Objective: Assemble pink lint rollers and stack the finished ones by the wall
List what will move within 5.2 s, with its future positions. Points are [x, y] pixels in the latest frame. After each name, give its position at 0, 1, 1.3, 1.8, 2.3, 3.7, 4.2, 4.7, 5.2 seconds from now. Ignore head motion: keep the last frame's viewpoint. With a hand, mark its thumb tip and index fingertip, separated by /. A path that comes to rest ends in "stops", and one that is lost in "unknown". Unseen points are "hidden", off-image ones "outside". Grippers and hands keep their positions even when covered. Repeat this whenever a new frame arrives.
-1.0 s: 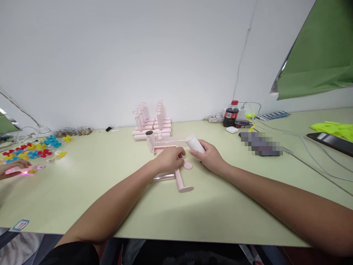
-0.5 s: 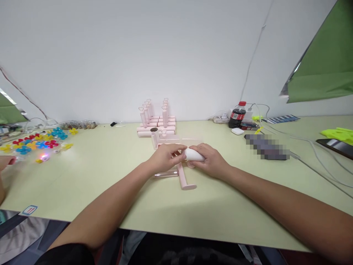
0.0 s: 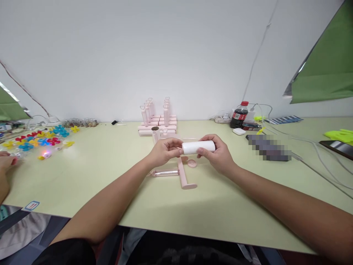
white lint roll: [199, 147] [218, 134] [213, 135] stops
pink roller housing: [184, 174] [184, 174] [184, 174] [184, 174] [184, 174] [192, 174] [190, 172] [190, 150] [198, 145]
clear roller handle: [165, 173] [165, 173] [165, 173] [165, 173] hidden [178, 173] [178, 173] [171, 148] [188, 150]
round pink end cap: [192, 163] [192, 163] [192, 163] [192, 163] [199, 153] stops
round pink end cap: [181, 148] [180, 143] [179, 145] [182, 150] [193, 153] stops
left hand: [184, 151]/[184, 145] [181, 148]/[181, 141] [183, 149]/[179, 146] [185, 151]/[179, 153] [191, 155]/[189, 156] [178, 176]/[183, 176] [179, 176]/[182, 178] [179, 153]/[179, 150] [185, 154]/[184, 155]
right hand: [197, 149]/[202, 142] [213, 132]/[218, 123] [211, 137]/[213, 125] [200, 154]/[199, 155] [200, 155]/[200, 156] [188, 172]/[189, 185] [187, 171]/[193, 185] [196, 153]/[199, 158] [207, 146]/[204, 146]

